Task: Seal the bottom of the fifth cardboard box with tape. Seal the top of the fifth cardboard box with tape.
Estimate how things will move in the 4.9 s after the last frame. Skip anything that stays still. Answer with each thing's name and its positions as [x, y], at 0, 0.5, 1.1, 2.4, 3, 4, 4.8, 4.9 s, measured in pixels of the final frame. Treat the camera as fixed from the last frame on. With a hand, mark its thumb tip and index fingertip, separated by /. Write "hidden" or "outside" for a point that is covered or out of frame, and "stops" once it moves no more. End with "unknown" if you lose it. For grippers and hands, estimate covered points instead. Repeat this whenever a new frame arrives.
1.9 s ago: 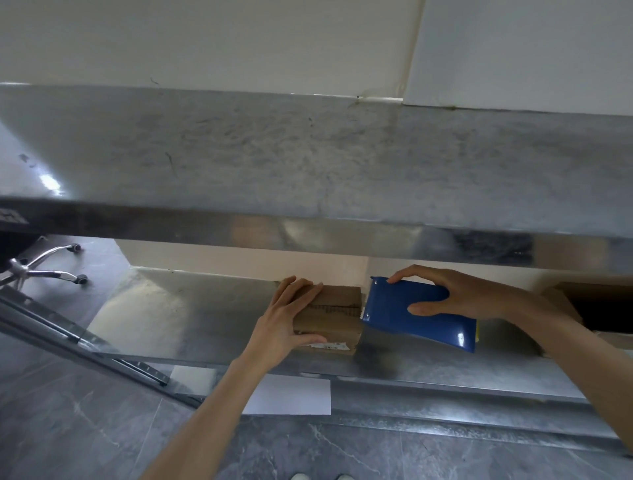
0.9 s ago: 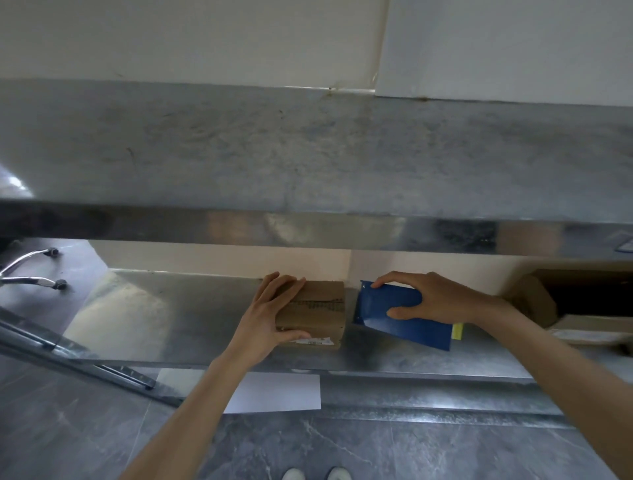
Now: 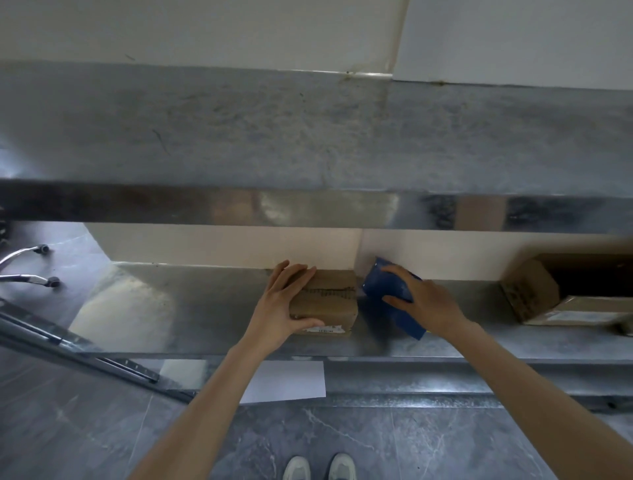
blue tape dispenser: [398, 297] [440, 308] [443, 308] [443, 308] [443, 308] [439, 308] [440, 300] [439, 299]
left hand: [324, 321]/[311, 267] [325, 321]/[309, 266] [325, 321]/[307, 267] [326, 314]/[297, 261] [302, 286]/[289, 262] [302, 286]/[282, 271] [323, 312]/[311, 293] [324, 313]/[315, 292]
right hand: [384, 296]/[385, 266] [425, 309]/[440, 277] [398, 278]/[402, 258] [326, 276]/[335, 257] [339, 273]/[343, 268] [432, 309]/[438, 280] [437, 309]/[429, 268] [438, 308]/[426, 265]

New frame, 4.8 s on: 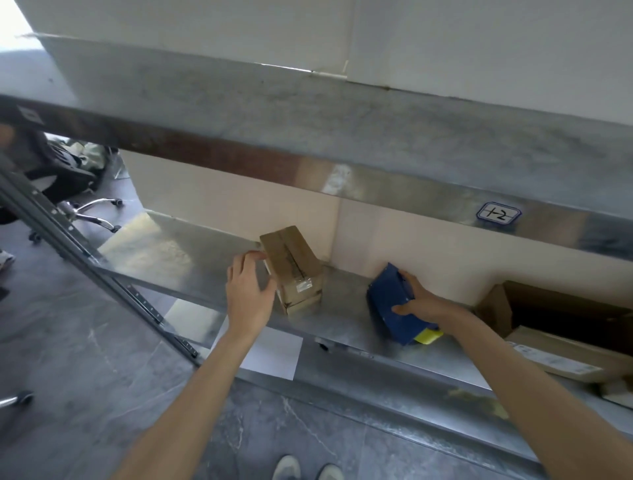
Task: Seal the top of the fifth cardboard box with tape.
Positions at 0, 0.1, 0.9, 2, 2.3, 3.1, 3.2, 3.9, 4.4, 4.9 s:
blue tape dispenser: [401, 305] [398, 303] [349, 284] [357, 297] [347, 301] [344, 296] [344, 295] [345, 291] stops
left hand: [273, 276]/[267, 258] [275, 278]/[271, 257] [304, 272]/[322, 256] [272, 287]/[269, 264] [277, 293]/[266, 265] [283, 281]/[281, 260] [284, 280]/[282, 260] [282, 269]/[280, 260] [282, 268]/[282, 256] [286, 268]/[281, 263]
right hand: [392, 311]/[399, 274] [393, 310]/[396, 270] [347, 306]/[335, 260] [352, 304]/[331, 264] [340, 309]/[321, 267] [337, 303]/[321, 263] [339, 303]/[321, 262] [342, 300]/[326, 259] stops

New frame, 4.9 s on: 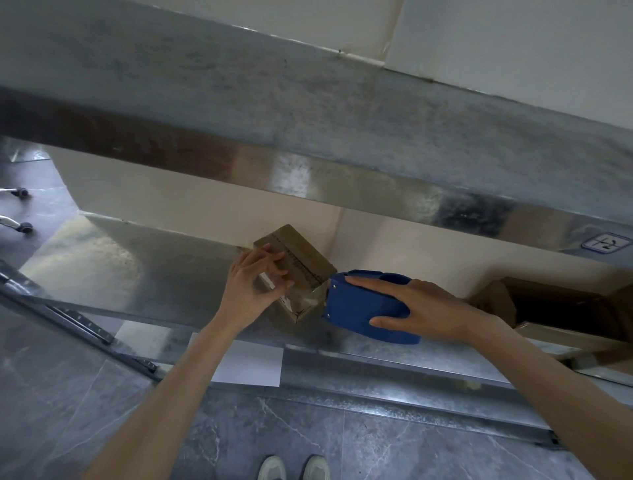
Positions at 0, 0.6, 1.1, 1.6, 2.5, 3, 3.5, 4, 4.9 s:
small brown cardboard box: [294, 272] [294, 272] [294, 271] [296, 279] [301, 281] [301, 281] [299, 281] [310, 283] [311, 283]
blue tape dispenser: [372, 307] [374, 307] [376, 307] [368, 316] [412, 302] [382, 301] [377, 302] [376, 302] [387, 305]
left hand: [292, 283]/[283, 275] [292, 292]/[282, 267] [319, 310]/[303, 264] [300, 317]/[302, 279] [300, 318]/[300, 284] [300, 320]/[300, 283] [300, 319]/[299, 282] [306, 320]/[308, 284] [316, 322]/[310, 283]
right hand: [369, 317]/[349, 274] [369, 317]/[350, 273] [368, 313]/[348, 270] [358, 321]/[332, 283] [399, 304]/[379, 265] [368, 300]/[353, 261] [362, 298]/[345, 262] [360, 295]/[348, 260] [376, 309]/[384, 273]

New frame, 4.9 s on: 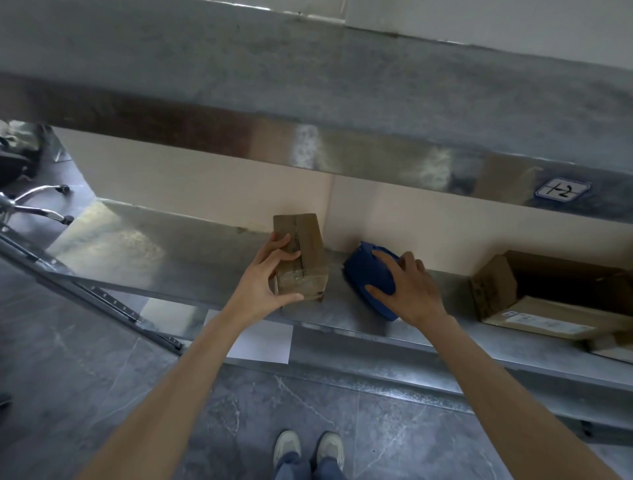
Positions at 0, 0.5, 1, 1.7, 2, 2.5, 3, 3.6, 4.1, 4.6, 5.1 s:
small brown cardboard box: [300, 257] [301, 257] [300, 257] [300, 257] [300, 257] [300, 256] [301, 256] [292, 258] [285, 268] [271, 264] [268, 262]
left hand: [304, 295]/[298, 258] [300, 287]/[296, 259] [291, 270]/[296, 257] [275, 273]/[296, 257] [283, 269]/[296, 256] [301, 274]/[298, 257] [301, 292]/[297, 256] [302, 296]/[287, 250] [280, 300]/[260, 255] [240, 276]/[237, 239] [249, 272]/[239, 240]
right hand: [370, 285]/[378, 249] [307, 283]/[306, 252] [308, 264]/[304, 256] [327, 273]/[305, 250] [319, 264]/[305, 251] [309, 277]/[304, 252] [312, 287]/[305, 250] [297, 295]/[294, 254] [297, 284]/[292, 238] [298, 279]/[292, 249] [301, 271]/[295, 246]

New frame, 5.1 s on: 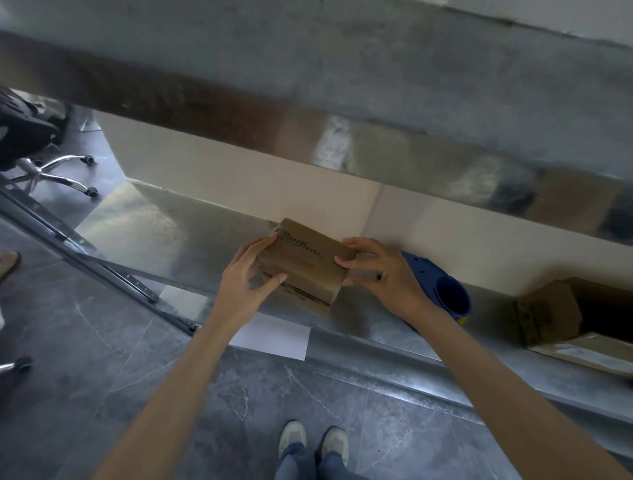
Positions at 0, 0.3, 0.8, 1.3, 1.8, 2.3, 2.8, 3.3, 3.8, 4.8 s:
small brown cardboard box: [305, 265] [306, 266] [280, 277] [306, 268] stops
blue tape dispenser: [433, 290] [433, 290] [433, 290] [433, 290] [433, 290] [422, 295] [417, 290] [423, 280] [407, 289] [418, 314]
left hand: [285, 276]/[277, 240] [288, 268]/[278, 234] [258, 280]/[249, 244] [292, 290]/[268, 239] [292, 291]/[287, 256] [279, 285]/[274, 252] [267, 292]/[261, 254] [270, 283]/[270, 248] [339, 266]/[355, 237] [284, 299]/[288, 301]
right hand: [343, 281]/[336, 252] [326, 289]/[335, 250] [317, 295]/[315, 257] [333, 292]/[334, 268] [351, 286]/[342, 268] [408, 299]/[419, 260] [412, 302]/[419, 254] [413, 293]/[420, 244] [403, 314]/[393, 256] [415, 329]/[390, 276]

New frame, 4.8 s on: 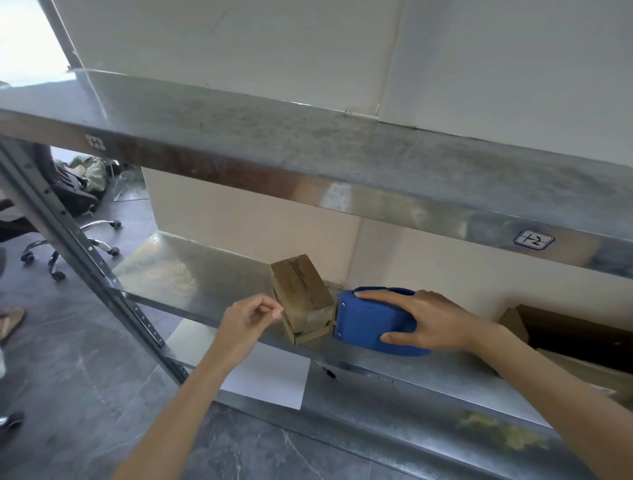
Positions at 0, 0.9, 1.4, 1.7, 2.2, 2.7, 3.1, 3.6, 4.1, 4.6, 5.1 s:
small brown cardboard box: [302, 299] [302, 299] [300, 295] [300, 294] [301, 290] [304, 292] [305, 291] [305, 287] [301, 294] stops
blue tape dispenser: [382, 321] [379, 322] [374, 317] [373, 316] [375, 316] [377, 313] [373, 309] [371, 302] [359, 309] [363, 309] [384, 301]
left hand: [278, 313]/[281, 315] [291, 314]/[293, 298] [289, 310]/[288, 298] [286, 305]/[289, 299] [300, 304]/[299, 288] [296, 292]/[298, 290] [305, 311]/[300, 290] [324, 317]/[307, 282] [298, 317]/[301, 287] stops
right hand: [380, 333]/[357, 289] [377, 333]/[357, 293] [374, 328]/[355, 290] [376, 330]/[356, 289] [380, 329]/[362, 289] [381, 327]/[363, 287] [377, 322]/[358, 283] [372, 316]/[356, 277] [360, 323]/[340, 286] [365, 326]/[342, 290] [385, 315]/[363, 278]

